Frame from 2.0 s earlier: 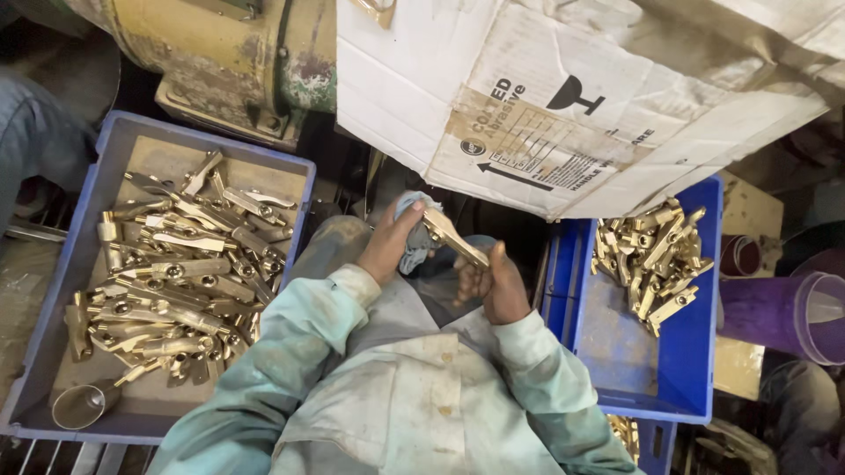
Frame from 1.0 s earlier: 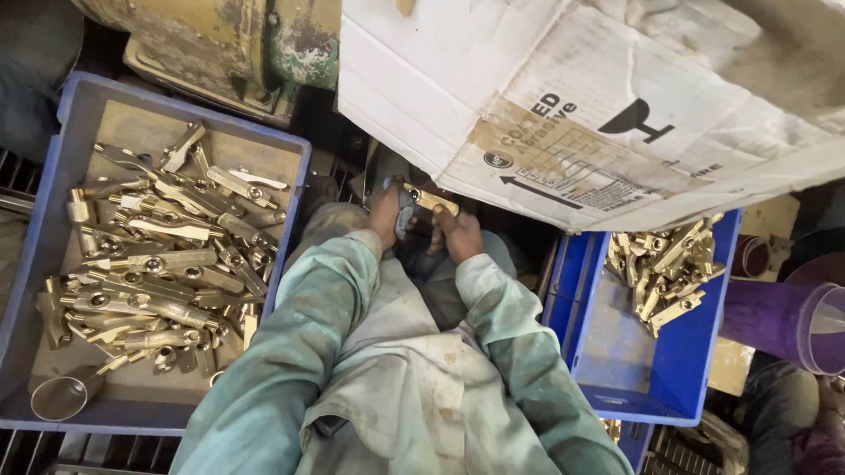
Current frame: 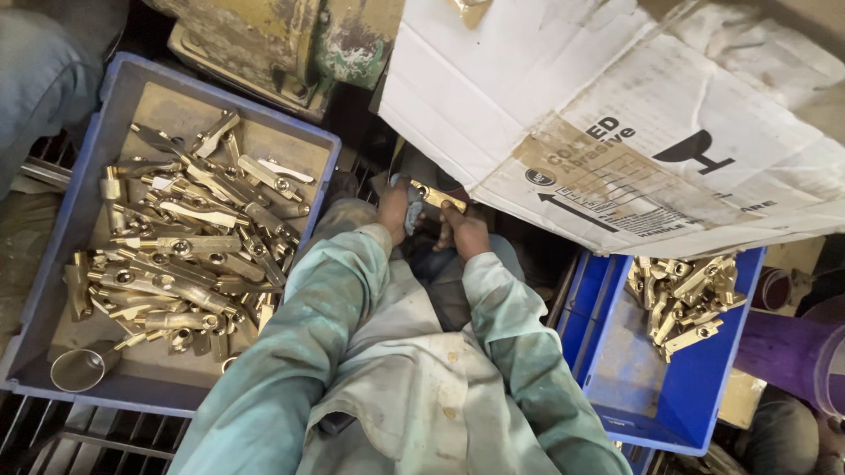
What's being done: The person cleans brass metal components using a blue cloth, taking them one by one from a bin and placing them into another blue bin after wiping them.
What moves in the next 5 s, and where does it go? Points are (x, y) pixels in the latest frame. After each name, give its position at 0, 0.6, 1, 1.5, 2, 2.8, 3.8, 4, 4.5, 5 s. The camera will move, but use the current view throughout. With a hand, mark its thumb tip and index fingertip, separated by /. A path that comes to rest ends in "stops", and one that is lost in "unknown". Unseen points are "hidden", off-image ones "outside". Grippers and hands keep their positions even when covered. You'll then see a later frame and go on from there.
blue cloth: (412, 207) (427, 217) (431, 222) (439, 288) (238, 240) (321, 231) (438, 254) (468, 285) (433, 239) (426, 214)
brass handle piece: (440, 198) (457, 209) (464, 216) (498, 287) (281, 231) hidden hidden hidden hidden hidden
brass handle piece: hidden hidden hidden hidden hidden hidden (609, 327) (525, 310) (474, 240) (458, 210)
left hand: (405, 176)/(416, 190) (418, 177)/(434, 198) (427, 180)/(449, 204) (445, 277)/(449, 250) (236, 244)/(241, 216) (334, 224)/(325, 200) (449, 267)/(452, 240) (479, 256)/(493, 257) (439, 200)/(452, 215) (421, 176)/(438, 199)
right hand: (444, 204)/(444, 217) (460, 216)/(456, 231) (468, 225)/(465, 239) (514, 308)/(513, 286) (573, 296)/(568, 290) (611, 273)/(618, 277) (604, 331)/(604, 289) (518, 322)/(532, 272) (488, 267)/(480, 275) (467, 221)/(462, 236)

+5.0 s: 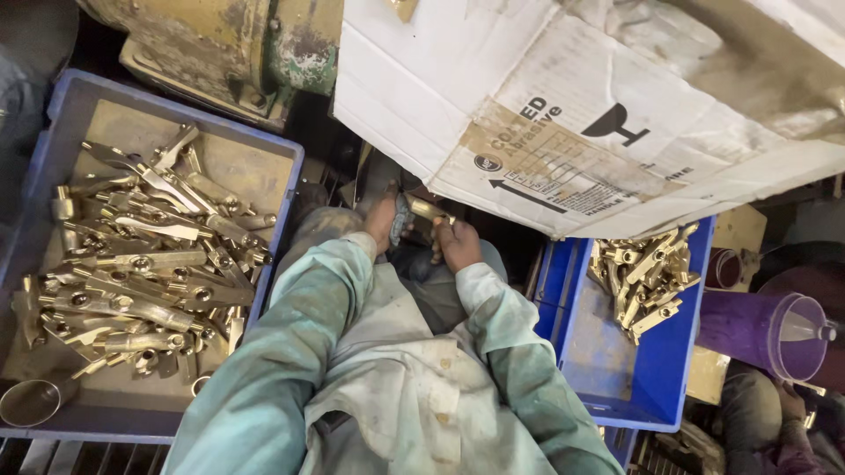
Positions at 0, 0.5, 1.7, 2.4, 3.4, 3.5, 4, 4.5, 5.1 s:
blue cloth: (399, 218) (390, 216) (399, 219) (407, 234) (372, 211) (375, 209) (392, 223) (421, 248) (406, 229)
brass handle piece: (429, 211) (417, 205) (427, 210) (456, 252) (397, 198) (401, 196) (435, 227) (463, 268) (442, 224)
left hand: (391, 181)/(409, 203) (385, 183)/(393, 194) (393, 184)/(406, 201) (404, 240)/(415, 219) (368, 179)/(370, 185) (369, 179)/(372, 183) (394, 197)/(403, 192) (432, 237)/(441, 231) (406, 191)/(420, 209)
right hand: (438, 220)/(435, 235) (425, 214)/(423, 227) (436, 217)/(431, 233) (484, 275)/(492, 247) (415, 201)/(414, 216) (416, 201)/(415, 217) (452, 256)/(454, 243) (502, 267)/(473, 291) (452, 238)/(446, 245)

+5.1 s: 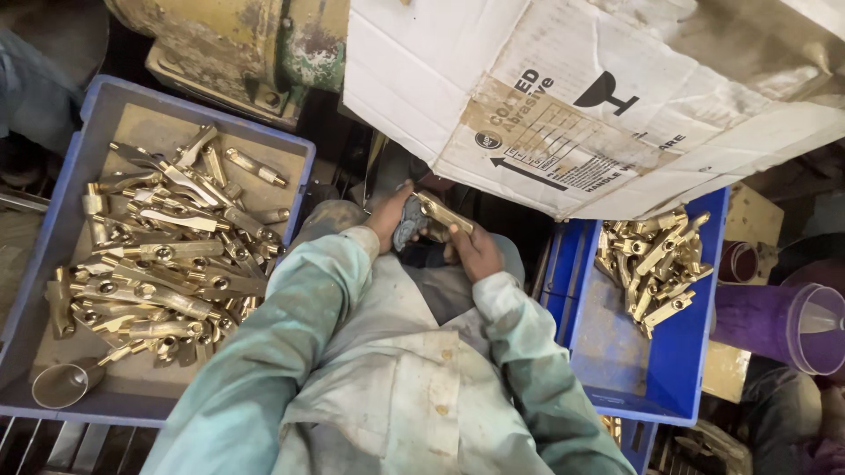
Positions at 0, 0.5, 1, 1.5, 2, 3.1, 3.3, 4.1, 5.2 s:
blue cloth: (409, 220) (403, 212) (392, 207) (388, 209) (398, 207) (412, 231) (408, 256) (271, 231) hidden
brass handle piece: (445, 214) (432, 201) (420, 196) (414, 194) (424, 197) (456, 212) (456, 237) (309, 205) hidden
left hand: (409, 182)/(423, 200) (396, 176)/(412, 191) (385, 173)/(396, 184) (379, 178)/(393, 190) (391, 176)/(401, 187) (404, 199)/(419, 197) (406, 239)/(415, 221) (265, 203)/(271, 199) (377, 230)/(379, 212)
right hand: (454, 227)/(449, 235) (439, 209)/(434, 223) (426, 198)/(423, 215) (419, 196)/(421, 210) (430, 199)/(428, 214) (473, 232)/(471, 223) (487, 251)/(485, 227) (472, 270)/(464, 257) (598, 247)/(612, 239)

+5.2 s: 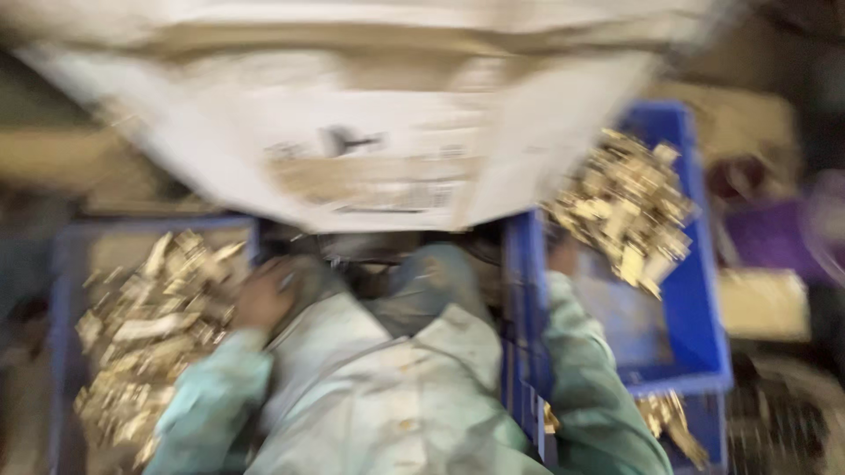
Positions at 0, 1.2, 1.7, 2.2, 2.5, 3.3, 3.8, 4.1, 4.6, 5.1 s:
blue cloth: hidden (350, 297) (310, 288) (347, 258) (347, 249) (332, 249) (333, 246) (344, 247) (350, 248) (336, 257)
brass handle piece: hidden (512, 278) (357, 285) (369, 244) (366, 233) (347, 229) (348, 229) (358, 230) (368, 232) (365, 241)
left hand: (298, 279)/(299, 261) (355, 287)/(367, 269) (305, 259)/(322, 260) (332, 222)/(358, 239) (330, 217)/(353, 227) (317, 221)/(328, 228) (319, 222)/(333, 231) (328, 219)/(340, 227) (332, 217)/(351, 225) (317, 224)/(342, 229)
right hand: (560, 229)/(573, 216) (509, 299)/(510, 291) (370, 306)/(376, 296) (372, 257)/(379, 271) (370, 242)/(376, 256) (352, 234)/(356, 248) (352, 232)/(357, 246) (363, 235)/(365, 242) (374, 238)/(376, 254) (370, 255)/(373, 256)

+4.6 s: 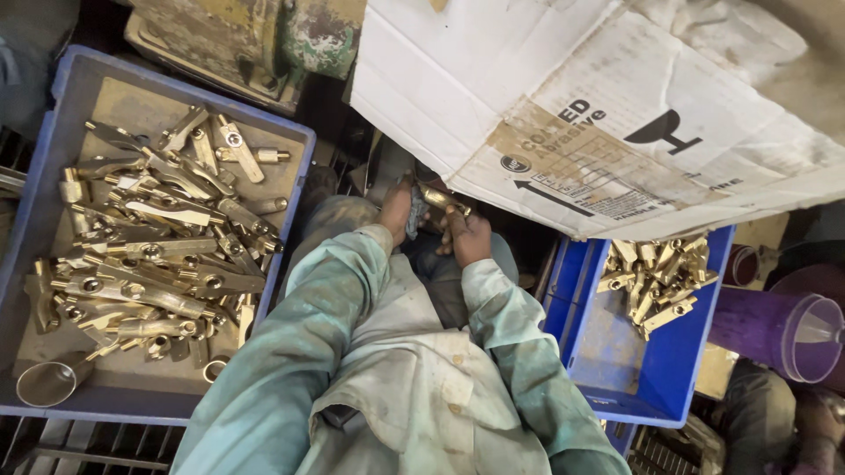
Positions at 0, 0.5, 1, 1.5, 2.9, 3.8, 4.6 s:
blue cloth: (415, 208) (424, 219) (423, 277) (423, 243) (395, 202) (412, 207) (421, 275)
brass handle piece: (442, 199) (466, 214) (480, 277) (472, 257) (421, 189) (442, 198) (474, 266)
left hand: (408, 171)/(424, 186) (420, 179)/(438, 192) (424, 256)/(443, 236) (438, 219)/(450, 220) (387, 169)/(399, 183) (402, 167)/(418, 186) (425, 256)/(431, 233)
right hand: (450, 208)/(444, 224) (476, 232)/(472, 232) (503, 313)/(510, 275) (513, 264)/(479, 291) (428, 194)/(429, 206) (448, 206)/(442, 223) (487, 283)/(488, 266)

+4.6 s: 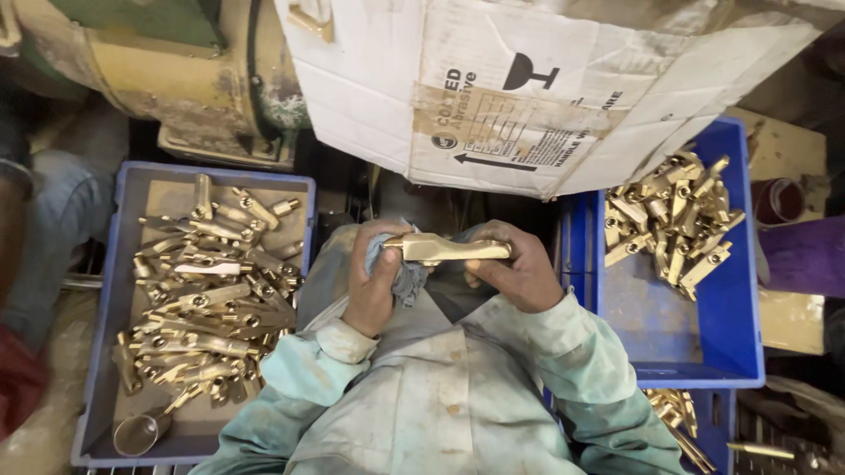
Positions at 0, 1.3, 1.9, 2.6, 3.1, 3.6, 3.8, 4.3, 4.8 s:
blue cloth: (399, 268) (281, 276) (400, 235) (418, 246) (423, 223) (418, 221) (411, 221) (407, 222) (414, 221)
brass handle piece: hidden hidden (568, 263) (454, 236) (449, 211) (440, 208) (432, 205) (427, 204) (436, 205)
left hand: (393, 248)/(402, 229) (276, 254)/(262, 245) (409, 241)/(404, 223) (413, 212)/(432, 222) (407, 189)/(427, 208) (404, 192)/(419, 204) (397, 192)/(410, 203) (391, 197)/(403, 203) (398, 195)/(411, 201)
right hand: (468, 263)/(467, 247) (623, 250)/(631, 261) (600, 284)/(575, 281) (472, 263)/(472, 272) (454, 218)/(453, 231) (446, 214)/(445, 229) (440, 211)/(439, 226) (435, 208)/(434, 223) (442, 208)/(440, 221)

